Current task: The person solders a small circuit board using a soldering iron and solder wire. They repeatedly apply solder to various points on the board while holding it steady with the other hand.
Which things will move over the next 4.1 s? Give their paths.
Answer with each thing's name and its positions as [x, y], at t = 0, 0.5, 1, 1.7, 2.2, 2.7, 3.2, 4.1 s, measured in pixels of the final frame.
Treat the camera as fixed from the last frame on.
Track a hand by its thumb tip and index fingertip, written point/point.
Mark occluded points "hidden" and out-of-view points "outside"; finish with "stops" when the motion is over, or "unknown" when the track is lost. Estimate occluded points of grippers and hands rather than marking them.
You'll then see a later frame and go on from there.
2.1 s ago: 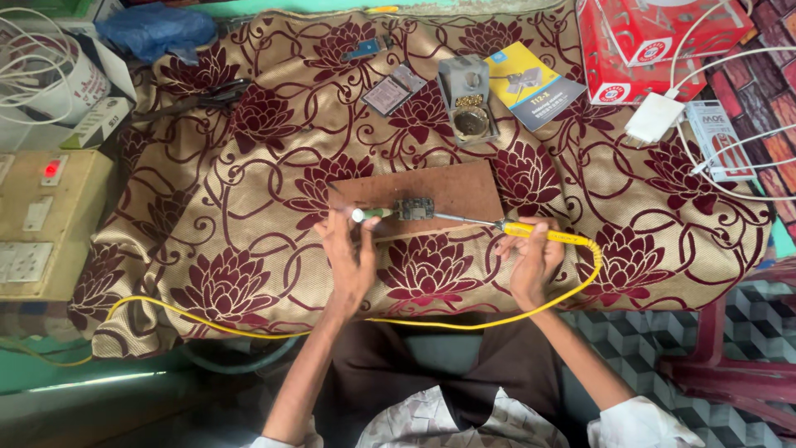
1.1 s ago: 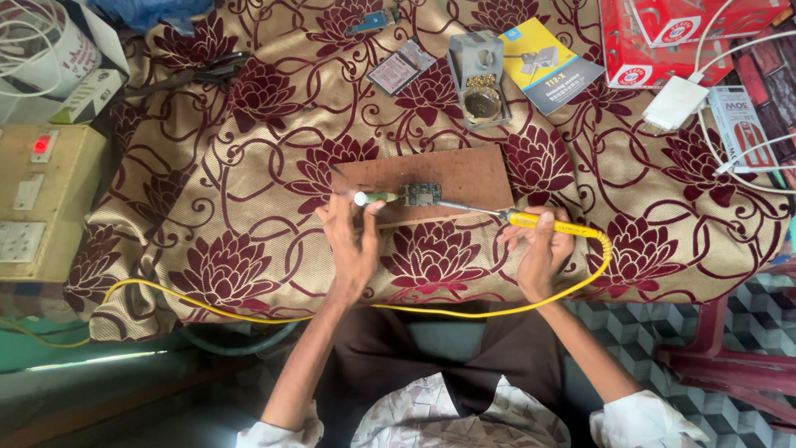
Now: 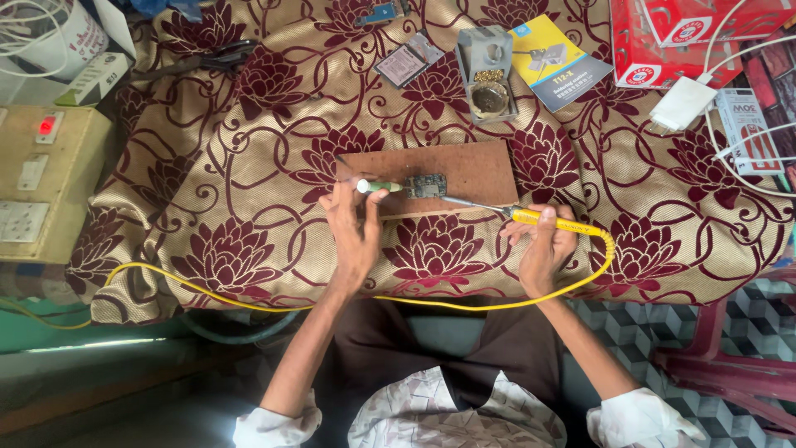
yellow soldering iron: [525, 217] [523, 218] [523, 217] [519, 221] [517, 227] [520, 225] [524, 226] [504, 229]
left hand: [380, 189]/[376, 181] [380, 193]/[375, 185] [378, 194]/[374, 187] [369, 198]/[367, 186] [366, 205]/[366, 196] [370, 200]/[368, 188] [373, 202]/[369, 189] [364, 205]/[359, 186]
right hand: [550, 211]/[533, 211] [549, 214]/[530, 213] [549, 213]/[531, 212] [544, 215]/[527, 214] [546, 223]/[527, 221] [548, 220]/[528, 217] [552, 221]/[534, 218] [520, 224]/[517, 230]

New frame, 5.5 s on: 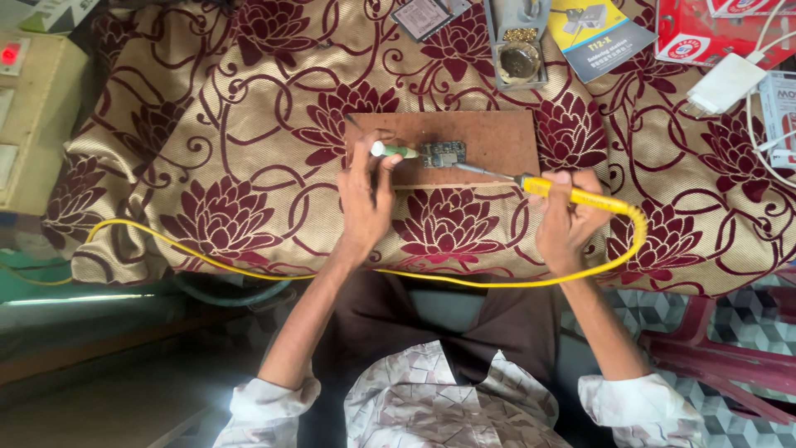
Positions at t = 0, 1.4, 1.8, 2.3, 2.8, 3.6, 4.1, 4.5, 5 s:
yellow soldering iron: [537, 187] [541, 189] [552, 195] [580, 220] [603, 256] [571, 189] [601, 203] [574, 250] [571, 244]
green screwdriver with white cap: [397, 151] [399, 181] [424, 175] [418, 190] [400, 211] [381, 222] [379, 212] [382, 208] [396, 199]
left hand: [388, 156]/[385, 134] [398, 186]/[384, 160] [426, 183]/[402, 131] [410, 193]/[396, 149] [390, 210]/[382, 170] [366, 221]/[365, 180] [364, 212]/[361, 176] [364, 212]/[369, 175] [379, 204]/[386, 171]
right hand: [558, 173]/[552, 184] [516, 178]/[531, 190] [527, 187]/[541, 201] [560, 211]/[576, 233] [622, 265]/[615, 251] [567, 182]/[572, 162] [600, 210]/[611, 189] [612, 248]/[587, 234] [602, 243]/[596, 230]

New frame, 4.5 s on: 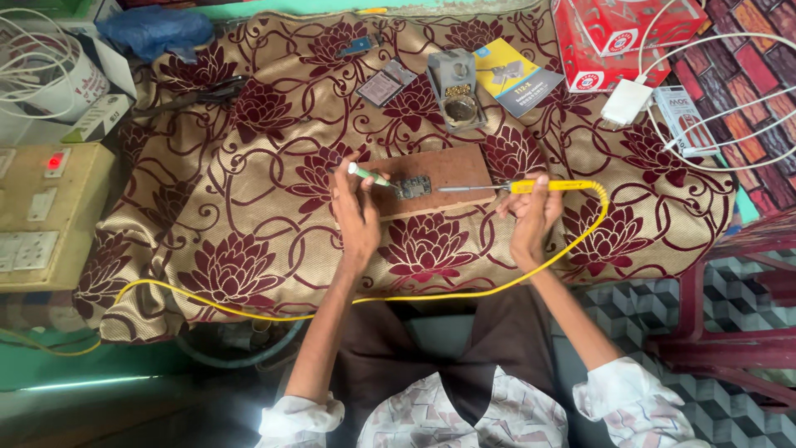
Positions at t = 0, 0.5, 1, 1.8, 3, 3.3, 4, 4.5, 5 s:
yellow soldering iron: [522, 187] [521, 185] [517, 176] [514, 163] [508, 163] stops
green screwdriver with white cap: [371, 175] [380, 169] [382, 159] [379, 142] [380, 138] [380, 137] [381, 136] stops
small circuit board: [414, 187] [414, 187] [418, 182] [420, 170] [425, 148] stops
left hand: [357, 182]/[357, 149] [368, 176]/[369, 146] [372, 163]/[371, 136] [370, 148]/[368, 119] [373, 139]/[366, 121] [371, 140]/[365, 117] [371, 139]/[368, 116] [376, 139]/[373, 115] [379, 136]/[374, 113]
right hand: [546, 175]/[529, 173] [541, 176]/[536, 172] [536, 170]/[527, 162] [533, 157]/[526, 155] [527, 161]/[518, 159] stops

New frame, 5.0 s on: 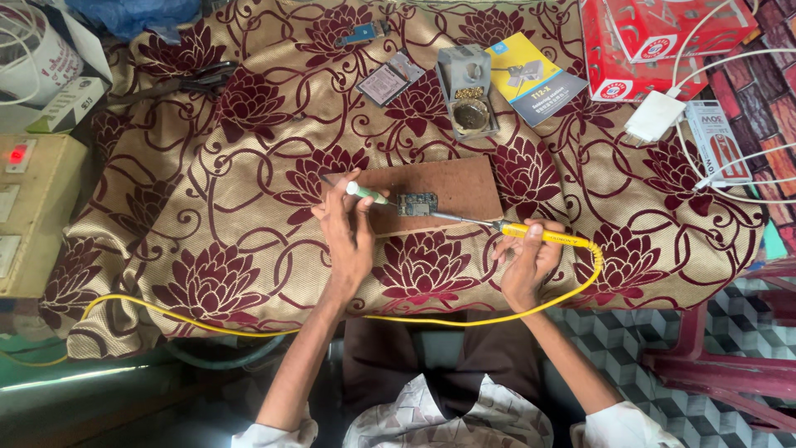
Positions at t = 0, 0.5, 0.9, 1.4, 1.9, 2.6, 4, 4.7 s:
yellow soldering iron: [514, 229] [512, 234] [495, 244] [514, 225] [507, 226] [512, 228] [511, 221] [507, 227]
right hand: [539, 227]/[527, 224] [533, 232]/[523, 230] [511, 239]/[510, 240] [541, 222]/[531, 221] [531, 224]/[523, 223] [541, 226]/[532, 225] [535, 218]/[526, 218] [529, 222]/[523, 224]

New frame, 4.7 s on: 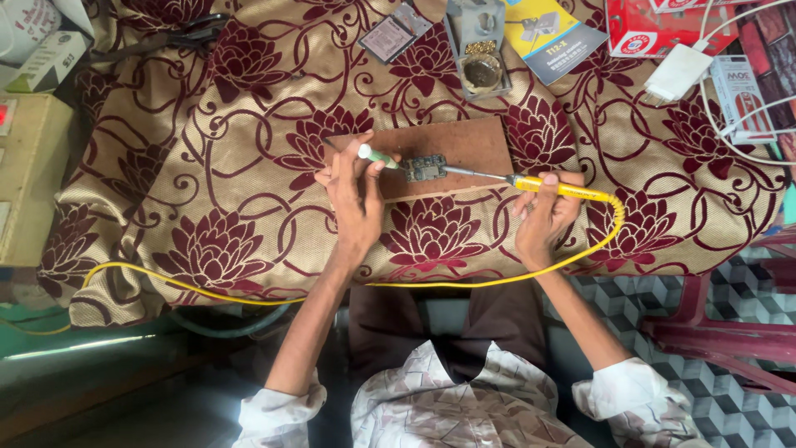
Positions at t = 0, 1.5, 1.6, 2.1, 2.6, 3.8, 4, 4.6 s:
yellow soldering iron: [527, 183] [490, 154] [490, 148] [580, 131] [549, 97] [587, 157] [592, 177] [580, 184]
green screwdriver with white cap: [381, 157] [370, 160] [371, 158] [370, 158] [382, 157] [389, 173] [408, 180] [422, 170]
left hand: [375, 157]/[368, 129] [363, 159]/[355, 131] [363, 157]/[358, 128] [367, 158]/[356, 129] [373, 155]/[369, 131] [378, 171]/[373, 149] [399, 179]/[397, 156] [413, 172]/[410, 154]
right hand: [553, 177]/[544, 180] [474, 143]/[491, 164] [473, 139]/[490, 161] [591, 135]/[595, 129] [551, 96]/[554, 84] [601, 163]/[595, 151] [637, 177]/[605, 169] [620, 183]/[589, 177]

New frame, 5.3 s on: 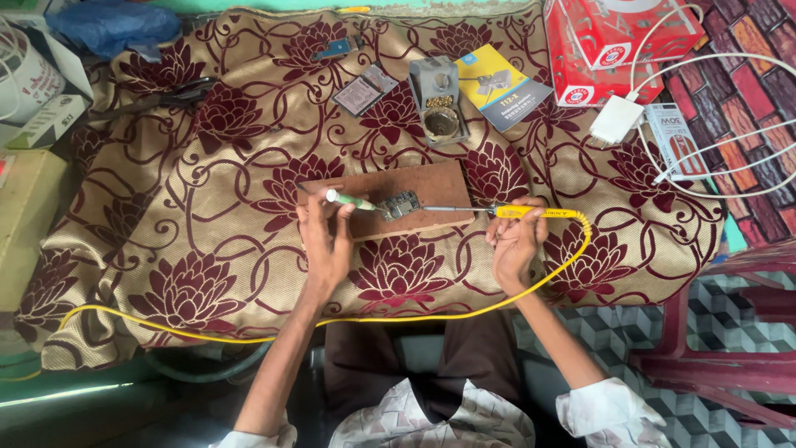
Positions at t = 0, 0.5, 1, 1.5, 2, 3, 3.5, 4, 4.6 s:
yellow soldering iron: [507, 212] [510, 215] [507, 215] [503, 212] [504, 212] [506, 220] [503, 216] [493, 213] [476, 206]
green screwdriver with white cap: [353, 202] [341, 202] [340, 201] [337, 197] [337, 194] [341, 202] [347, 204] [337, 201] [334, 193]
small circuit board: [399, 205] [396, 208] [393, 208] [393, 208] [393, 204] [395, 211] [390, 210] [386, 212] [379, 205]
left hand: [348, 204]/[338, 188] [334, 201]/[324, 184] [332, 204]/[323, 182] [333, 197]/[320, 180] [336, 196]/[323, 175] [337, 204]/[324, 180] [343, 203]/[334, 182] [335, 203]/[322, 183] [336, 198]/[312, 167]
right hand: [544, 210]/[518, 203] [548, 215]/[520, 207] [546, 213]/[517, 207] [542, 208]/[512, 206] [547, 207]/[514, 203] [551, 215]/[515, 210] [548, 211]/[515, 206] [530, 208]/[500, 204] [505, 200]/[482, 200]

